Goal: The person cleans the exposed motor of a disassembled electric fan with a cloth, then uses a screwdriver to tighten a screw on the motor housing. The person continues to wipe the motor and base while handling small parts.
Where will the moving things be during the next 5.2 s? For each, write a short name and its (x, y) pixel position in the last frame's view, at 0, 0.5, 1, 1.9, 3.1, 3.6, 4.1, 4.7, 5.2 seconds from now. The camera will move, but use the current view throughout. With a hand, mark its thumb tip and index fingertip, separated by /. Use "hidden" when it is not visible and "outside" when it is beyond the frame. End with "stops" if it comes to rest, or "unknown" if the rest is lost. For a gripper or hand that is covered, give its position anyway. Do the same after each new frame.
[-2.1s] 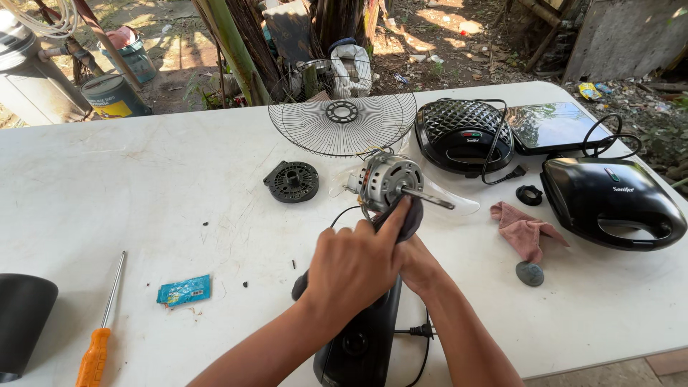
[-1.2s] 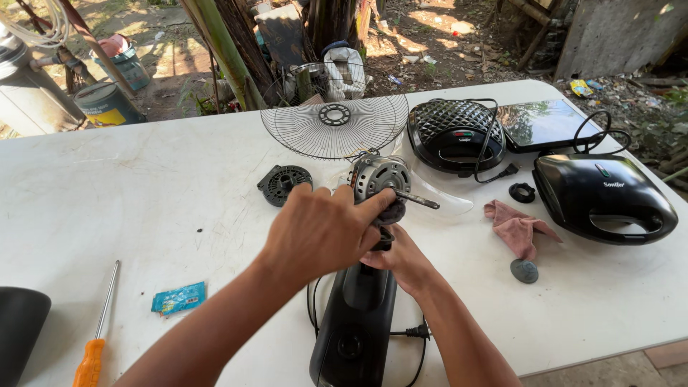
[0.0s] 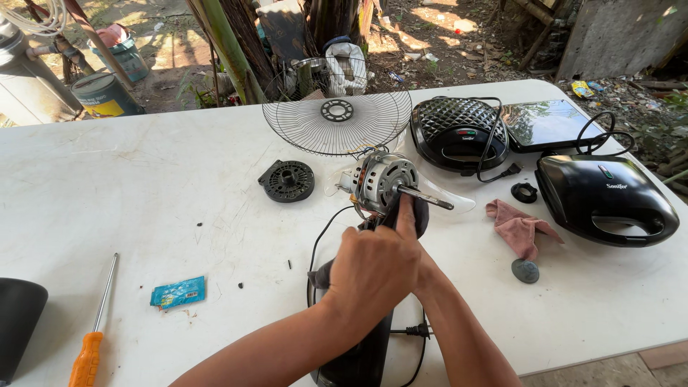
dark gray cloth: (389, 221) (311, 249) (324, 254) (334, 259) (332, 266) (332, 267) (331, 279) stops
left hand: (391, 252)/(391, 224) (376, 187)/(396, 176) (358, 201)/(390, 183) (367, 214)/(356, 200) (373, 221)/(358, 208) (369, 220)/(355, 206) (358, 208)/(354, 206) (370, 212)/(355, 207) (372, 210)/(356, 207)
right hand: (374, 233)/(396, 195) (368, 254)/(363, 220) (367, 256)/(362, 224) (364, 255)/(362, 221) (367, 255)/(366, 222) (366, 254)/(368, 215) stops

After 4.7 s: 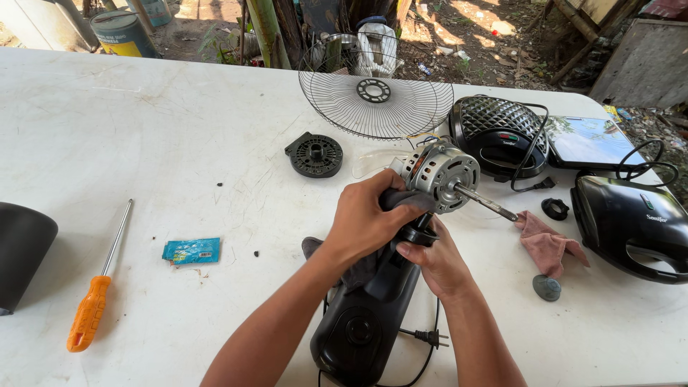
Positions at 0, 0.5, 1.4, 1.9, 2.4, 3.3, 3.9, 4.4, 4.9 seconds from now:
black fan body with exposed motor: (400, 252) (401, 251) (400, 252) (400, 255) (398, 254) (400, 252) (406, 251) (422, 242) (423, 235)
dark gray cloth: (365, 260) (365, 263) (403, 206) (328, 248) (328, 244) (372, 260) (249, 313) (278, 328) (266, 329)
left hand: (418, 203)/(401, 196) (423, 202)/(403, 195) (430, 209)/(399, 203) (445, 181)/(405, 202) (452, 180)/(405, 199) (415, 200)/(401, 195) (266, 273)/(253, 262) (249, 308)/(247, 289) (184, 241)/(154, 250)
right hand: (401, 247)/(403, 208) (401, 247)/(403, 208) (400, 244)/(403, 211) (399, 246)/(400, 211) (396, 246)/(400, 211) (402, 249)/(403, 207) (407, 249)/(405, 195) (415, 244)/(402, 187) (414, 238)/(416, 195)

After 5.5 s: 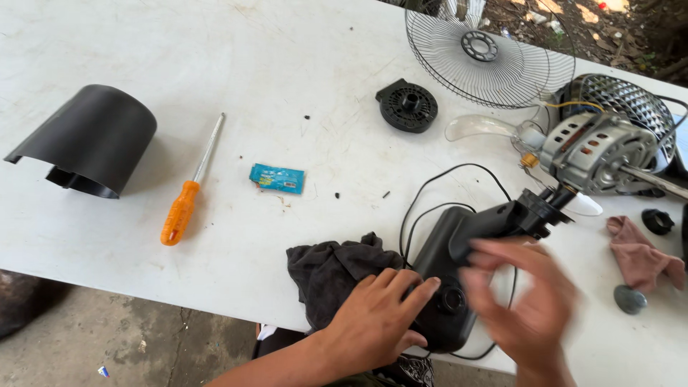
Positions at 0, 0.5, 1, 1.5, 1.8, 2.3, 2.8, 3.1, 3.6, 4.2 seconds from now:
small blue sachet: (277, 178) (277, 178) (277, 178) (286, 178) (357, 141) (419, 188) (412, 196) (427, 196) (424, 193) (425, 190)
left hand: (422, 347)/(433, 281) (334, 273)/(327, 251) (296, 253)/(284, 236) (293, 248)/(283, 236) (353, 217)/(345, 205) (438, 305)/(432, 278) (389, 185)/(391, 171) (392, 190)/(397, 174) (398, 195)/(406, 179) (397, 196)/(404, 178)
right hand: (470, 262)/(486, 238) (322, 186)/(325, 171) (311, 206)/(305, 167) (291, 190)/(293, 163) (352, 140)/(352, 130) (417, 182)/(409, 178) (413, 199)/(402, 190) (424, 190)/(418, 188) (428, 187)/(417, 191) (423, 191)/(414, 188)

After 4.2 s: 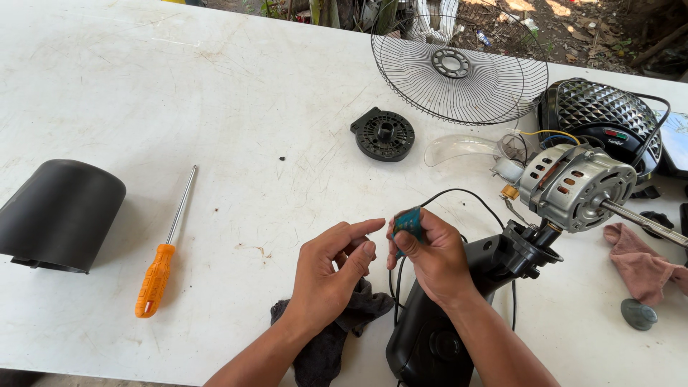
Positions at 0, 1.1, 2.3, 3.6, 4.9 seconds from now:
small blue sachet: (406, 230) (410, 233) (406, 231) hidden (378, 219)
left hand: (374, 245)/(382, 223) (379, 247)/(384, 226) (365, 237)/(384, 237) (602, 205)/(628, 206) (575, 252)/(629, 218)
right hand: (403, 234)/(394, 229) (397, 236)/(390, 231) (394, 228)/(388, 228) (383, 235)/(384, 239) (373, 238)/(374, 229)

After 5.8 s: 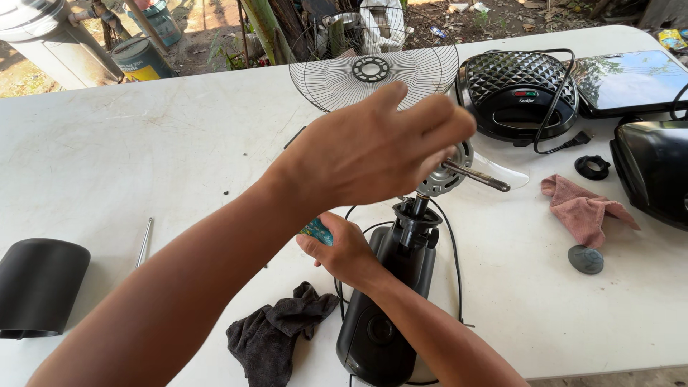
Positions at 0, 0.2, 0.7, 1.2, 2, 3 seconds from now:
small blue sachet: (317, 230) (311, 227) (295, 220) (313, 221) (324, 223) (316, 228)
left hand: (424, 158)/(413, 144) (416, 212)/(425, 170) (418, 206)/(433, 175) (263, 253)/(268, 224) (263, 255)/(271, 229) (270, 248)/(290, 236)
right hand: (298, 237)/(300, 228) (300, 239)/(303, 226) (288, 234)/(299, 224) (307, 215)/(297, 212) (308, 227)/(306, 223) (303, 236)/(307, 238)

